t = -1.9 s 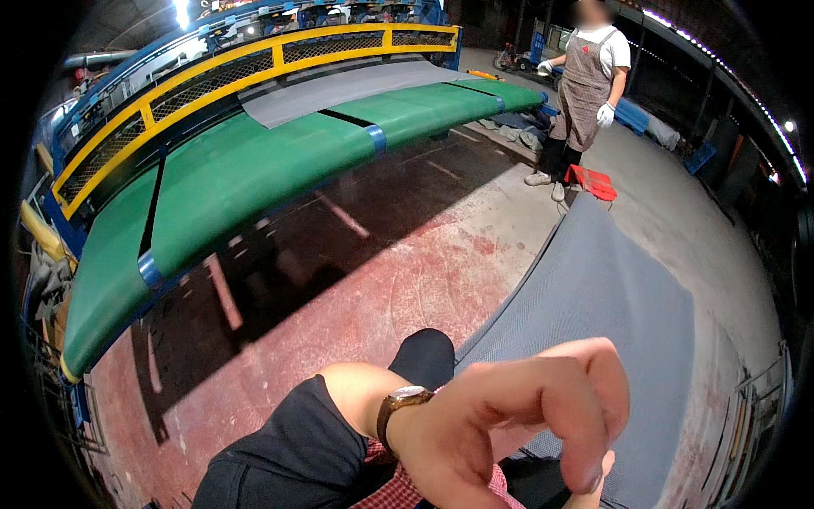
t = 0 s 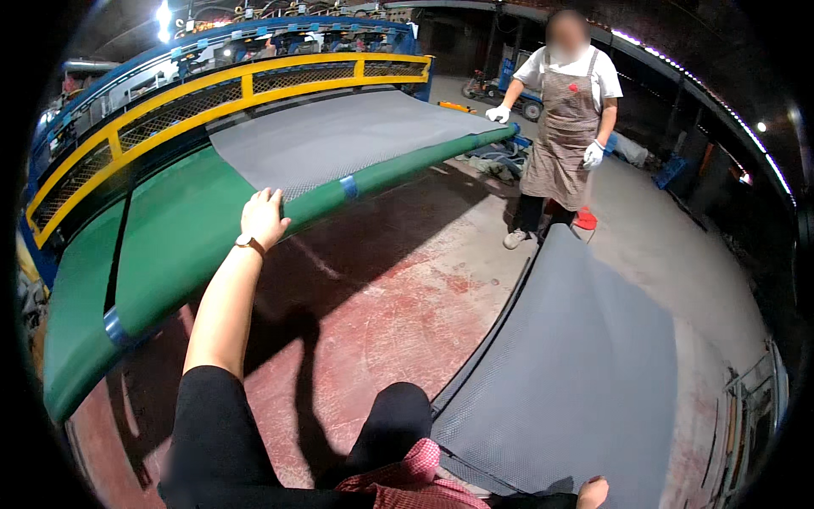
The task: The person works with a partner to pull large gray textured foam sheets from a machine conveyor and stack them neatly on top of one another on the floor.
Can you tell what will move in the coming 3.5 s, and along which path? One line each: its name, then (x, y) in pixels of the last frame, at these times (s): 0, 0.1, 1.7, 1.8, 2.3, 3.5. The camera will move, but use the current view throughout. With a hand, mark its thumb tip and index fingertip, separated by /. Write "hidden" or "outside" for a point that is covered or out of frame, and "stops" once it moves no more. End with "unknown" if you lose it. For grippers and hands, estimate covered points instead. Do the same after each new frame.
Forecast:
gray textured foam sheet: (343, 137) (346, 139) (373, 193) (385, 196) (389, 210) (441, 210)
left hand: (290, 219)/(283, 189) (282, 223)/(276, 191) (372, 304)/(373, 292) (410, 321)/(403, 311) (331, 336)/(325, 323) (310, 279)/(299, 261)
right hand: (592, 484)/(590, 489) (590, 484)/(589, 489) (397, 267)/(375, 285) (410, 283)/(399, 296) (437, 301)/(435, 299) (572, 299)/(570, 300)

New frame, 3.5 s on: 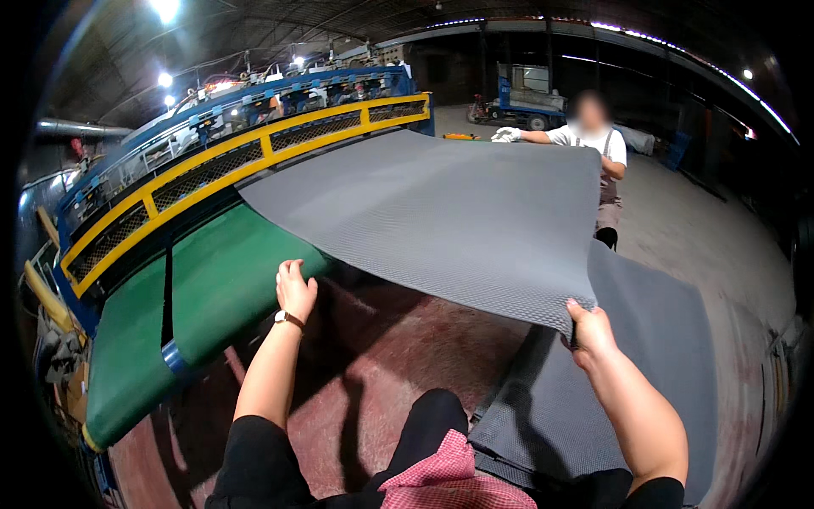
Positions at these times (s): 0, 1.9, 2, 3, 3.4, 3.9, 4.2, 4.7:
gray textured foam sheet: (439, 210) (469, 222) (472, 225) (483, 224) (417, 177) (399, 216) (409, 209) (442, 215)
left hand: (310, 280)/(299, 262) (288, 220)/(299, 226) (289, 220)/(301, 225) (420, 291)/(421, 285) (440, 252)/(454, 248) (425, 285)/(436, 283) (425, 282)/(437, 280) (437, 302)/(449, 300)
right hand: (571, 298)/(570, 300) (749, 311)/(743, 315) (750, 316)/(743, 319) (775, 249)/(766, 245) outside (469, 91)/(465, 100) (420, 62)/(417, 72) (528, 298)/(509, 302)

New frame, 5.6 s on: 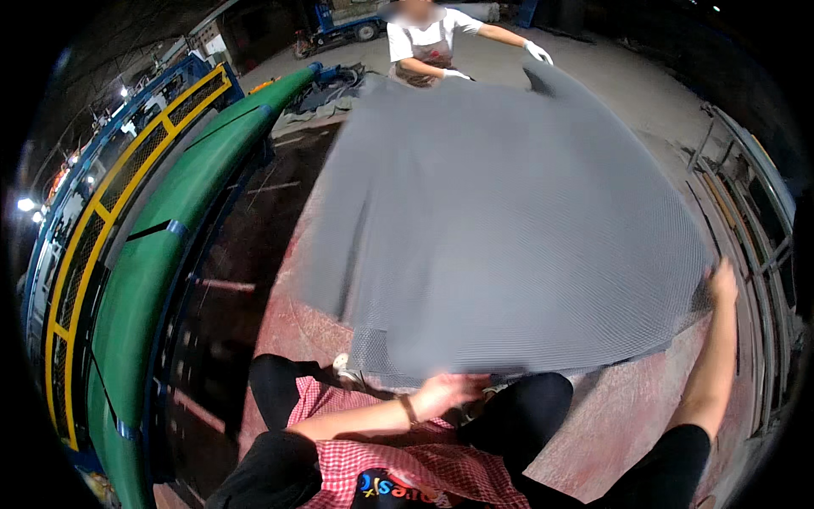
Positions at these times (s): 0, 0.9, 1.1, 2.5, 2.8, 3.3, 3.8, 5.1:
gray textured foam sheet: (502, 229) (530, 210) (495, 189) (524, 202) (541, 196) (545, 225) (512, 225) (330, 252)
left hand: (470, 386)/(478, 366) (497, 326)/(483, 329) (507, 256)/(508, 266) (385, 285)/(392, 291) (398, 276)/(392, 278) (438, 341)/(439, 343) (449, 311)/(437, 297) (207, 284)/(194, 307)
right hand: (710, 272)/(724, 258) (634, 323)/(623, 319) (626, 279)/(614, 273) (620, 283)/(625, 284) (635, 268)/(640, 267) (678, 325)/(691, 319) (457, 342)/(469, 305) (467, 378)/(470, 370)

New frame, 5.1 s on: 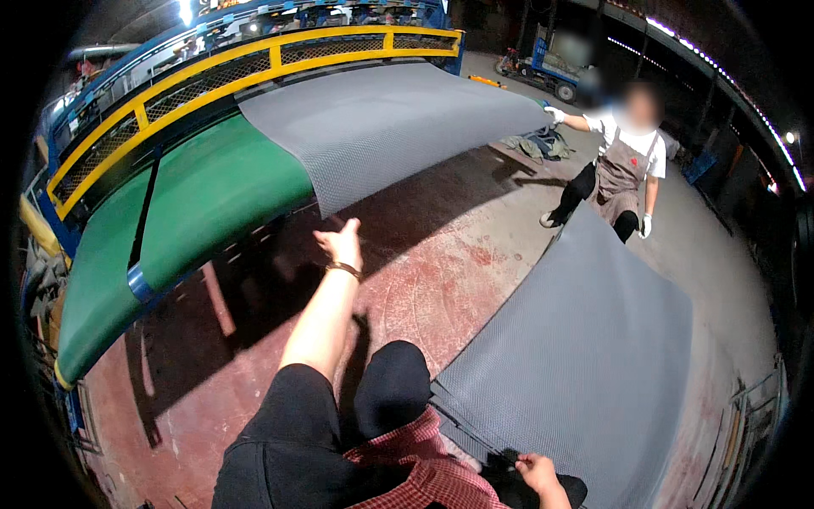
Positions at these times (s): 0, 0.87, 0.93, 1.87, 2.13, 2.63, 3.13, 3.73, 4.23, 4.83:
gray textured foam sheet: (382, 121) (404, 137) (405, 138) (429, 150) (431, 157) (443, 165) (468, 178) (486, 186) (491, 194) (496, 202)
left hand: (359, 222)/(322, 227) (383, 204)/(390, 207) (389, 207)/(395, 210) (416, 319)/(433, 325) (420, 325)/(434, 326) (421, 324)/(433, 325) unknown
right hand: (517, 465)/(521, 459) (444, 273)/(432, 282) (440, 255)/(428, 265) (492, 283)/(490, 292) (507, 300)/(507, 307) (544, 326)/(544, 334) (596, 338)/(593, 342) (646, 349)/(642, 355) (691, 358)/(689, 367) (719, 373)/(711, 389)

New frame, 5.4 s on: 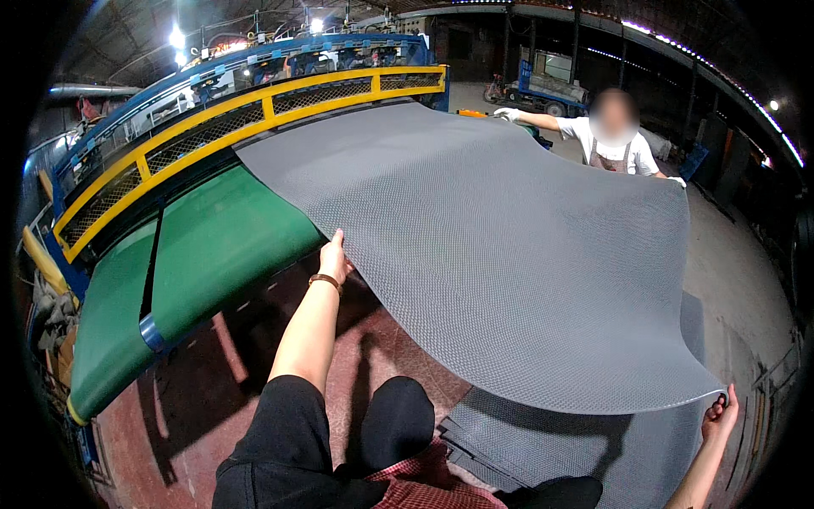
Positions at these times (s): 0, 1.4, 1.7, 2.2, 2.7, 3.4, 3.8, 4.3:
gray textured foam sheet: (496, 242) (472, 220) (421, 178) (438, 204) (490, 225) (615, 384) (613, 391) (617, 383)
left hand: (340, 230)/(350, 237) (393, 266)/(397, 275) (408, 267)/(415, 276) (421, 275)/(433, 277) (403, 308)/(431, 307) (547, 446)/(543, 435) (561, 433)/(544, 413) (605, 395)/(601, 389)
right hand: (735, 384)/(728, 399) (685, 189)/(684, 200) outside (501, 297)/(475, 305) (546, 310)/(541, 313) (666, 508)/(680, 503) (615, 505)/(632, 502) (650, 504)/outside

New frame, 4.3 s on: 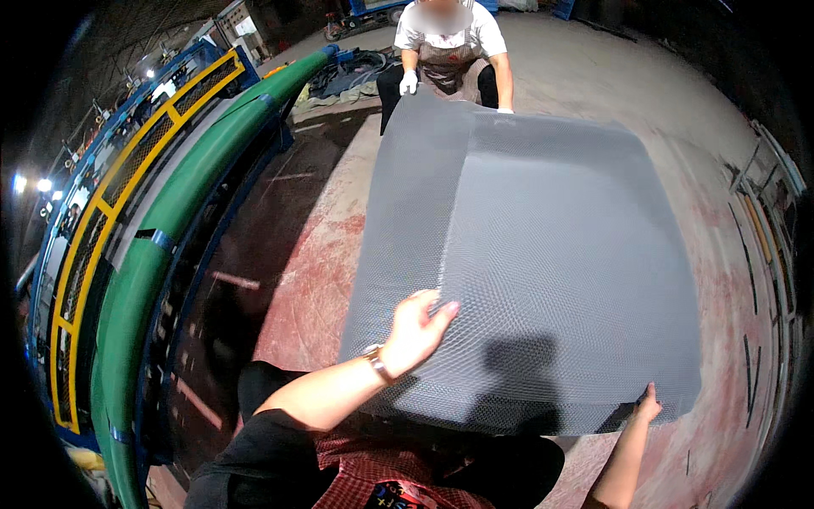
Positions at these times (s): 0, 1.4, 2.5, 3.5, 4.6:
gray textured foam sheet: (521, 261) (497, 262) (510, 269) (467, 255) (467, 255)
gray textured foam sheet: (159, 172) (159, 172) (159, 172) (159, 172) (147, 233)
left hand: (454, 309)/(450, 300) (319, 356)/(310, 353) (366, 386)/(367, 389) (255, 455)/(270, 453) (176, 291)/(186, 282)
right hand: (654, 383)/(653, 390) (643, 333)/(649, 326) (643, 396)/(640, 402) (519, 362)/(521, 358) (295, 337)/(304, 335)

